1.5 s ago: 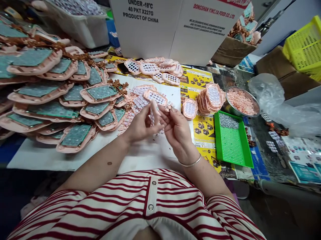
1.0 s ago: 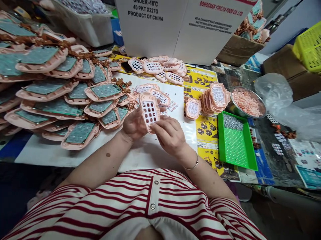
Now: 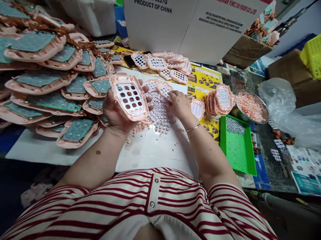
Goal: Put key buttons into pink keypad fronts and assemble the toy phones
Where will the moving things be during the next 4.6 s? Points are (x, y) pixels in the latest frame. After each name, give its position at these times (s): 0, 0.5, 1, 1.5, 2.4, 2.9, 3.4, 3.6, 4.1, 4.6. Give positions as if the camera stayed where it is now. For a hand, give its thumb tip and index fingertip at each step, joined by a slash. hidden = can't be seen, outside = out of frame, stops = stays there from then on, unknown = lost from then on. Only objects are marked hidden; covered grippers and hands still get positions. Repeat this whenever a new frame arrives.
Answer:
pink keypad front: (129, 97) (134, 98) (137, 99) (154, 115) (198, 108) stops
pink keypad front: (166, 90) (166, 90) (166, 90) (166, 90) (166, 90) (174, 92) (145, 105) (130, 96) (137, 100) (155, 115)
white key button sheet: hidden hidden (165, 129) (157, 113) (197, 107) stops
left hand: (109, 78)/(135, 77) (116, 81)/(137, 78) (122, 86)/(135, 77) (146, 106)/(156, 101) (152, 107)/(168, 103) (150, 103)/(164, 100) (150, 100)/(148, 89) (126, 85)/(133, 80) (126, 84)/(137, 80) (148, 107)/(159, 98)
right hand: (169, 100)/(167, 98) (162, 129)/(163, 121) (168, 130)/(165, 132) (163, 124)/(151, 120) (195, 119)/(191, 112) (177, 105)/(177, 104) (152, 120)/(151, 118) (161, 121)/(162, 115) (163, 130)/(165, 118) (176, 117)/(171, 121)

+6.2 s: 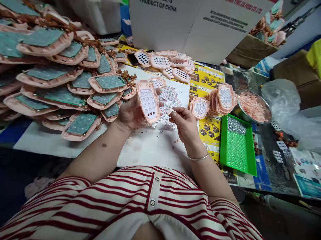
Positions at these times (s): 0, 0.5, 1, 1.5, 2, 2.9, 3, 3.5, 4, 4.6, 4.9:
pink keypad front: (148, 102) (157, 112) (158, 111) (158, 111) (159, 110) (174, 103) (196, 102) (199, 105) (201, 107) stops
pink keypad front: (157, 83) (157, 83) (157, 83) (157, 83) (157, 83) (157, 83) (157, 83) (157, 83) (155, 76) (155, 112) (158, 124)
white key button sheet: (147, 100) (157, 110) (157, 110) (157, 109) (158, 109) (174, 103) (196, 102) (199, 104) (201, 107) stops
small key button strip: (169, 114) (163, 124) (164, 125) (171, 124) (165, 122) hidden hidden hidden hidden hidden hidden
left hand: (140, 95)/(153, 83) (150, 105)/(166, 97) (151, 105)/(166, 97) (153, 109)/(165, 95) (156, 110)/(164, 94) (150, 98)/(167, 96) (153, 102)/(169, 98) (159, 108)/(172, 104) (162, 108)/(172, 103) (144, 88)/(168, 102) (152, 106)/(169, 115)
right hand: (172, 111)/(172, 108) (163, 122)/(163, 122) (165, 125)/(159, 124) (166, 120)/(165, 116) (167, 119)/(166, 119) (177, 122)/(173, 116) (192, 117)/(187, 112) (187, 99)/(186, 101) (162, 77)/(164, 82) (168, 121)/(161, 120) (166, 123)/(161, 120)

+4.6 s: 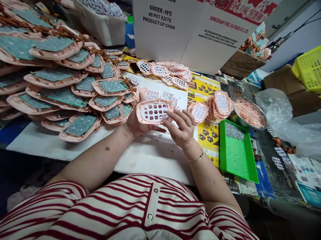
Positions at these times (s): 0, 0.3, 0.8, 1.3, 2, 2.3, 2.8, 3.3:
pink keypad front: (154, 111) (158, 123) (126, 94) (137, 101) (155, 113) (167, 121) (166, 118) (166, 116)
left hand: (144, 92)/(167, 106) (151, 108)/(168, 118) (104, 71)/(134, 72) unknown
right hand: (167, 124)/(160, 123) (164, 126)/(159, 123) (133, 141)/(132, 138) (160, 131)/(159, 122) (173, 122)/(173, 118) (171, 130)/(167, 125) (165, 136)/(161, 133) (159, 140)/(159, 131)

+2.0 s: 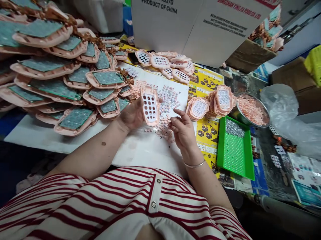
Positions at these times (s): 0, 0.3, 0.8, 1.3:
pink keypad front: (150, 107) (163, 117) (162, 113) (163, 110)
left hand: (143, 94)/(157, 92) (150, 108)/(164, 101) (154, 109)/(167, 99) (156, 114)/(166, 99)
right hand: (172, 117)/(173, 112) (169, 125)/(165, 120) (163, 131)/(159, 128) (157, 135)/(157, 125)

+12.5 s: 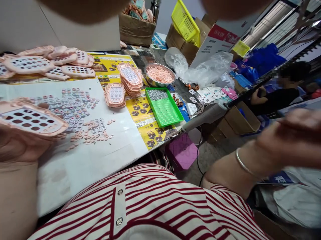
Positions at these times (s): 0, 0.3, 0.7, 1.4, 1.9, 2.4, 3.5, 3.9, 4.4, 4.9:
pink keypad front: hidden (21, 117) (13, 109) outside (7, 107) (34, 109) (64, 119) (50, 111) (33, 111) (36, 109)
white key button sheet: hidden hidden hidden (66, 114) (90, 106) (79, 94) (62, 117) (49, 110) (32, 109) (34, 107)

